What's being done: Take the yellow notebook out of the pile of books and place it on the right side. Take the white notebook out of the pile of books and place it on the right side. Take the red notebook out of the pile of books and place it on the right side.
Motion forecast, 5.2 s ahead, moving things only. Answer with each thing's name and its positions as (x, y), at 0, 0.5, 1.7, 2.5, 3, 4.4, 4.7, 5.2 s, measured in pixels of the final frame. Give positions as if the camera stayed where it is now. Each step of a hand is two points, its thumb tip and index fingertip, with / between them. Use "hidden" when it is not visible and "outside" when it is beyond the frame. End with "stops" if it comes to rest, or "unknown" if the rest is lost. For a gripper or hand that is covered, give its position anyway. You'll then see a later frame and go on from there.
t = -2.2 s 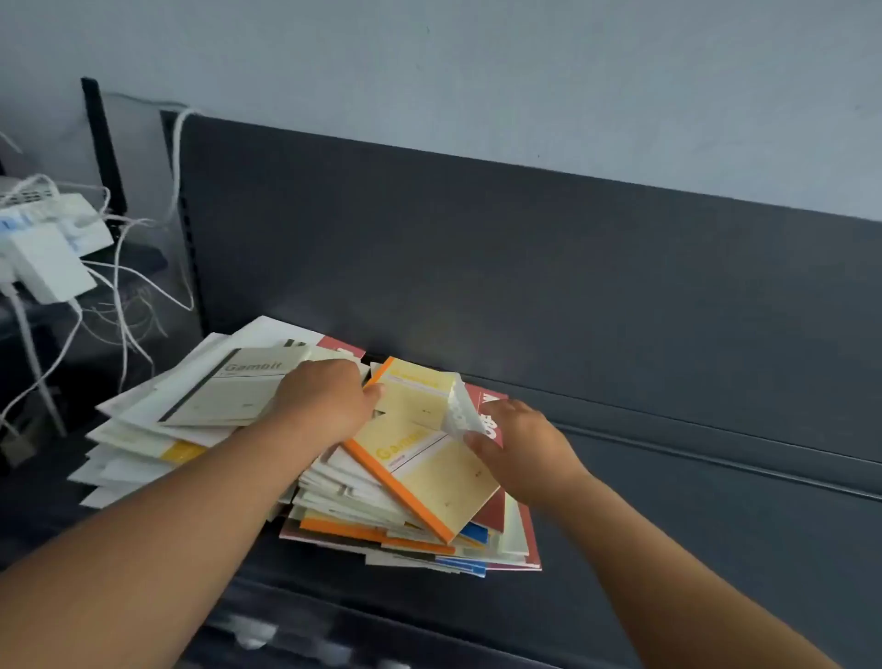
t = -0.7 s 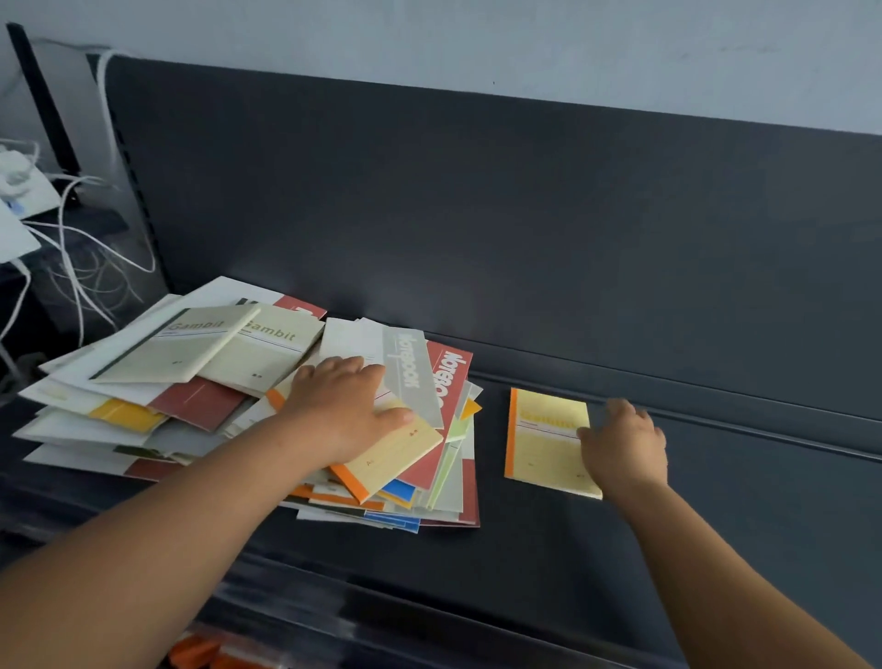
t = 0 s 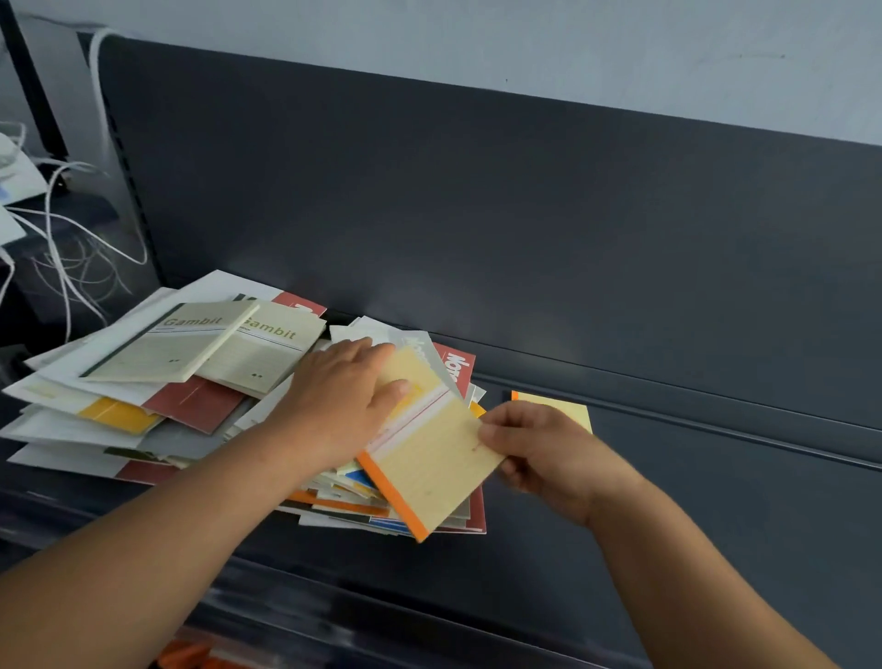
small yellow Gambit notebook: (420, 441) (564, 444) (569, 434) (569, 434) (569, 434) hidden hidden hidden
small off-white Gambit notebook: (168, 341) (168, 341) (192, 337) (295, 286) (542, 377) (525, 432) stops
small off-white Gambit notebook: (262, 348) (262, 348) (253, 340) (377, 298) (663, 374) (591, 434) stops
gray-striped notebook: (397, 341) (397, 341) (397, 341) (397, 341) (397, 341) (397, 341) (397, 341) (391, 388)
left hand: (406, 371)/(394, 338) (428, 442)/(415, 381) (158, 371)/(163, 343) (221, 289)/(242, 261) (492, 398)/(510, 372) (525, 443)/(493, 377) (405, 412)/(360, 348) (324, 389)/(308, 368)
right hand: (477, 435)/(476, 441) (608, 472)/(613, 479) (230, 403)/(251, 367) (411, 327)/(396, 294) (717, 413)/(695, 380) (537, 460)/(525, 407) (463, 420)/(465, 381) (427, 415)/(455, 393)

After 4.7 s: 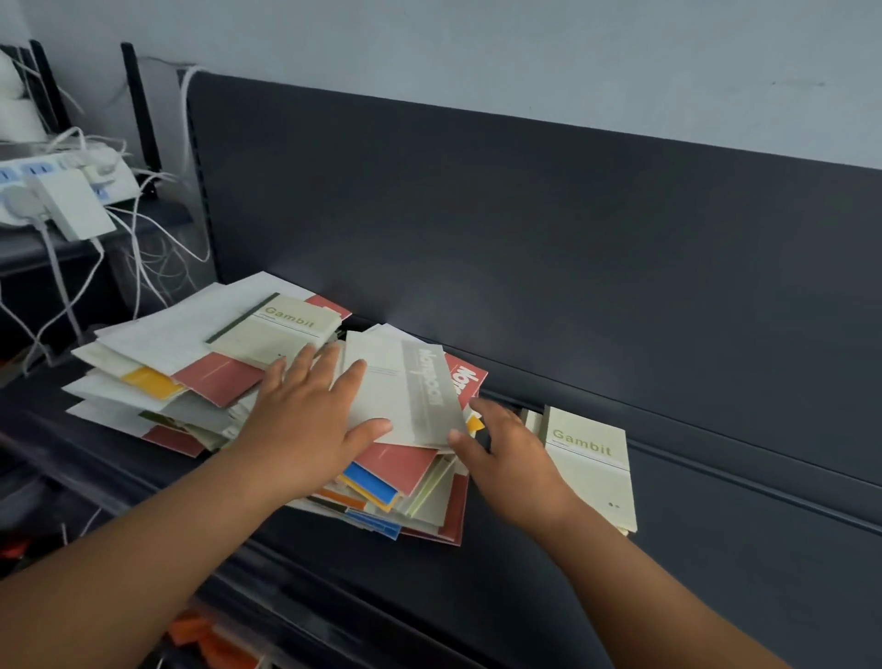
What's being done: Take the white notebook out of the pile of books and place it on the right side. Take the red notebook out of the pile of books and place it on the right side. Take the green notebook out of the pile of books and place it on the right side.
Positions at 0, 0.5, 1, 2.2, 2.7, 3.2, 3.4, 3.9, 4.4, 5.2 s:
gray-striped notebook: (402, 388) (393, 391) (418, 390) outside outside outside outside outside stops
large red-striped notebook: (397, 462) (397, 462) (397, 444) (689, 441) (791, 545) (791, 600) (796, 611) (830, 622) stops
small green Gambit notebook: hidden hidden hidden (391, 412) (391, 412) (391, 412) (391, 412) (391, 412) (391, 412) (371, 424)
left hand: (391, 410)/(362, 347) (325, 381)/(317, 362) (322, 384)/(312, 357) (697, 452)/(703, 447) (818, 568)/(817, 555) (777, 610)/(748, 601) (775, 624)/(726, 580) (733, 568)/(681, 488) (425, 467)/(389, 409) (301, 385)/(275, 377)
right hand: (448, 427)/(460, 391) (419, 420)/(453, 403) (430, 429)/(457, 409) outside outside outside outside outside (565, 498)/(574, 448) (417, 435)/(441, 446)

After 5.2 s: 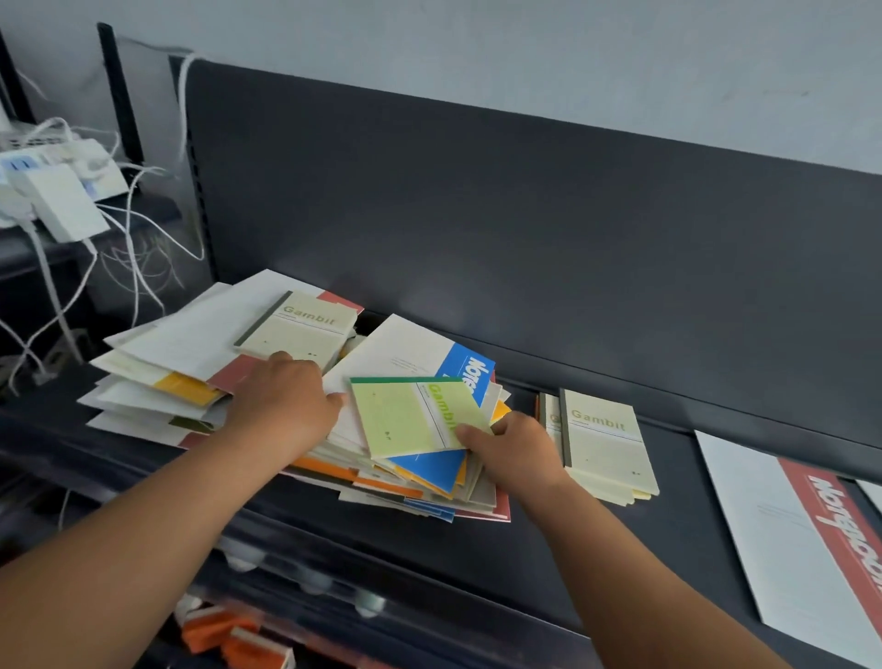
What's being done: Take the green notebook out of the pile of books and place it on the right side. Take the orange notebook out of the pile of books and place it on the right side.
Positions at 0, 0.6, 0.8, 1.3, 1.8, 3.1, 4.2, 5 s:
small green Gambit notebook: (418, 415) (480, 427) (544, 427) (593, 448) (607, 458) stops
large blue-striped notebook: (407, 370) (398, 385) (421, 364) (489, 334) (684, 432) (814, 546) stops
bunch of orange-striped notebooks: hidden hidden (415, 431) (415, 431) (415, 431) (415, 431) (426, 411) (452, 418)
left hand: (345, 382)/(313, 376) (327, 351)/(329, 340) (344, 328)/(349, 317) (425, 336)/(422, 319) (642, 433)/(652, 418) (656, 493)/(630, 422) (378, 420)/(366, 420) (376, 421)/(356, 418)
right hand: (460, 423)/(481, 432) (532, 409)/(530, 402) (600, 399)/(597, 385) (639, 428)/(638, 435) (839, 472)/(837, 444) (754, 512)/(741, 454) (482, 451)/(488, 462) (508, 451)/(506, 437)

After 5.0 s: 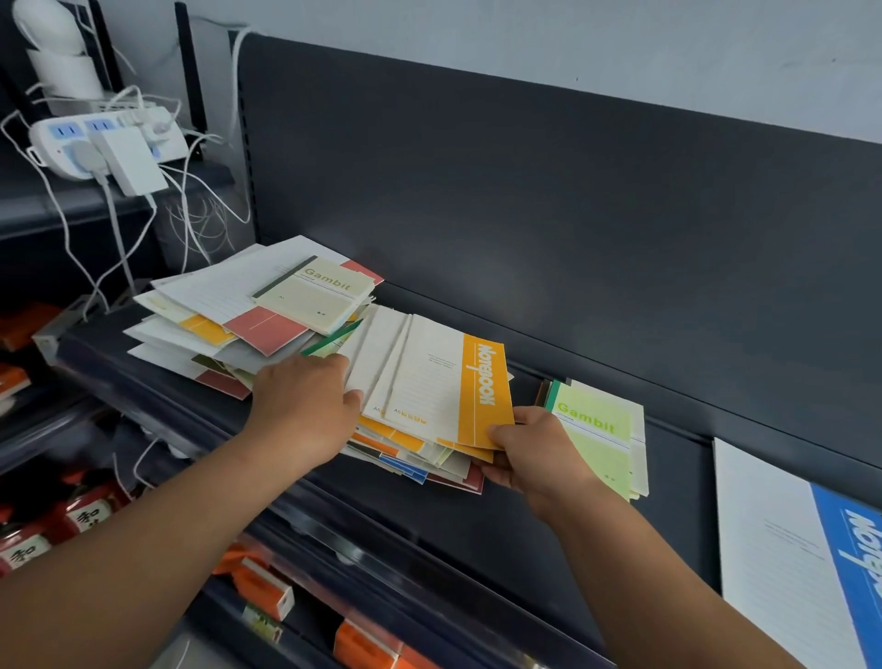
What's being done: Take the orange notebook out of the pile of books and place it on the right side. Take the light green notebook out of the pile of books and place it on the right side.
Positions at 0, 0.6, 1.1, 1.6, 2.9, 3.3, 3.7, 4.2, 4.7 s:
bunch of orange-striped notebooks: (430, 382) (436, 361) (591, 365) outside outside outside stops
left hand: (358, 376)/(343, 372) (373, 371)/(382, 354) (518, 381)/(524, 353) (799, 504)/(823, 482) outside outside (793, 519)/(744, 426) (520, 395)/(484, 328) (374, 373)/(362, 356)
right hand: (489, 425)/(490, 412) (497, 422)/(504, 397) (694, 469)/(687, 431) outside outside outside (868, 560)/(866, 498) (584, 447)/(594, 399) (435, 408)/(457, 375)

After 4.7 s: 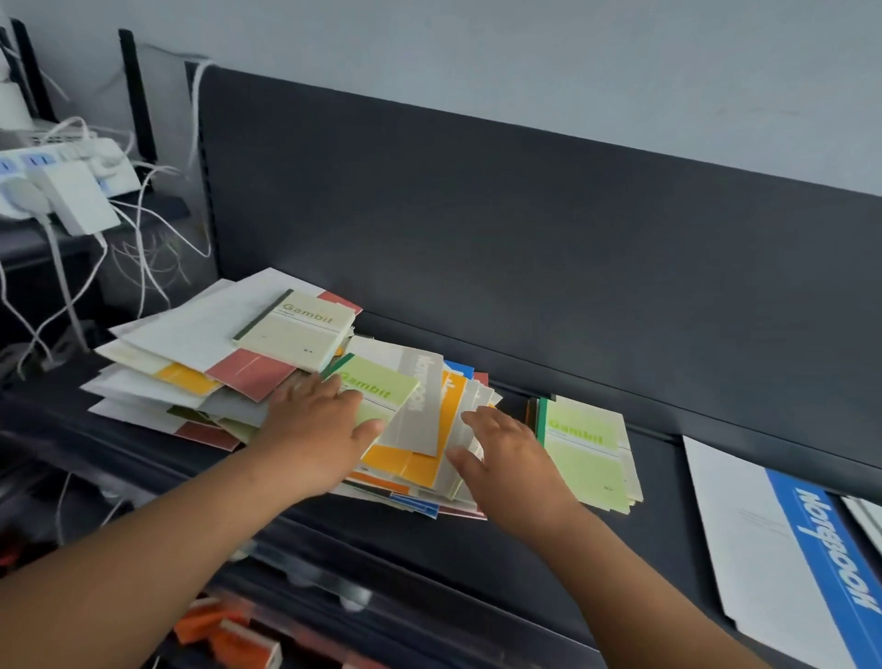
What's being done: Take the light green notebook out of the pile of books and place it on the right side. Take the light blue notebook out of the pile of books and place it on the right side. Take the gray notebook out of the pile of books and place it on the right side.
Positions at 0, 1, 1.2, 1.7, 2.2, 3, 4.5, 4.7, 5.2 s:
small light green Gambit notebook: (369, 390) (328, 402) (345, 395) (548, 391) (675, 431) (584, 456) (584, 456) hidden hidden
small off-white Gambit notebook: (295, 330) (308, 331) (305, 331) (421, 317) (578, 457) hidden hidden hidden hidden
small light blue Gambit notebook: hidden hidden hidden (280, 334) (280, 334) (307, 331) (574, 421) (573, 441) (570, 442)
bunch of gray and orange notebooks: (418, 411) (418, 411) (418, 411) (418, 411) (418, 411) (418, 411) (400, 413) (396, 409) (419, 423)
left hand: (380, 412)/(361, 394) (270, 340)/(250, 326) (252, 327)/(244, 309) (384, 320)/(387, 305) (563, 434)/(539, 428) (316, 346)/(279, 321) (416, 363)/(402, 346) (388, 390)/(370, 362) (406, 463)/(394, 396)
right hand: (446, 442)/(459, 405) (340, 442)/(350, 402) (375, 445)/(378, 410) (599, 420)/(584, 395) (674, 459)/(663, 430) (407, 439)/(419, 387) (611, 437)/(610, 409) (607, 464)/(615, 428) (411, 498)/(431, 420)

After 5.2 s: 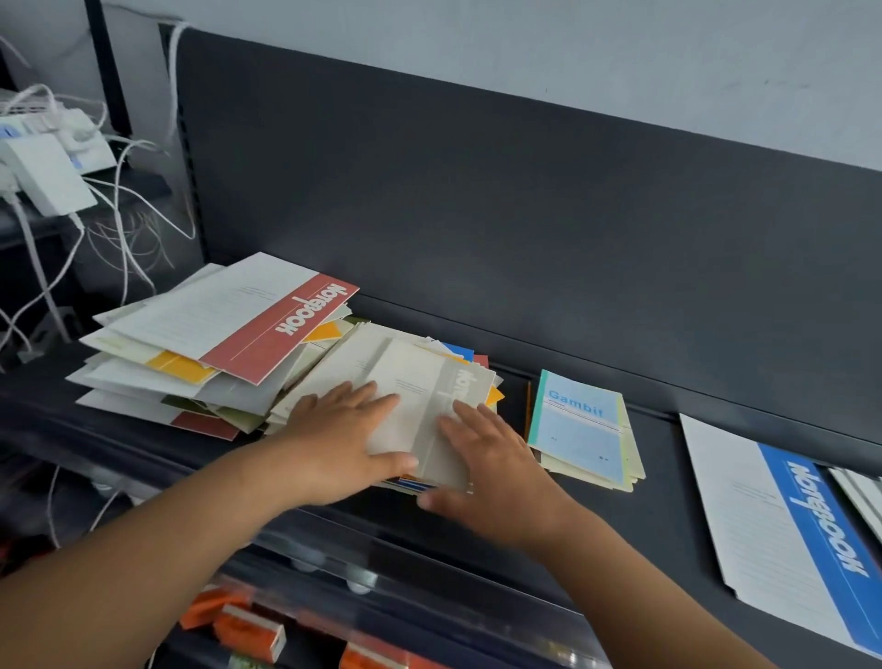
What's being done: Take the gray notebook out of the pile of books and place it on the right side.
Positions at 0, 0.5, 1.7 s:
bunch of gray and orange notebooks: (420, 407) (425, 403) (388, 410)
left hand: (416, 449)/(398, 382) (399, 422)/(375, 366) (354, 417)/(355, 404)
right hand: (422, 484)/(438, 405) (425, 479)/(441, 407) (372, 491)/(384, 406)

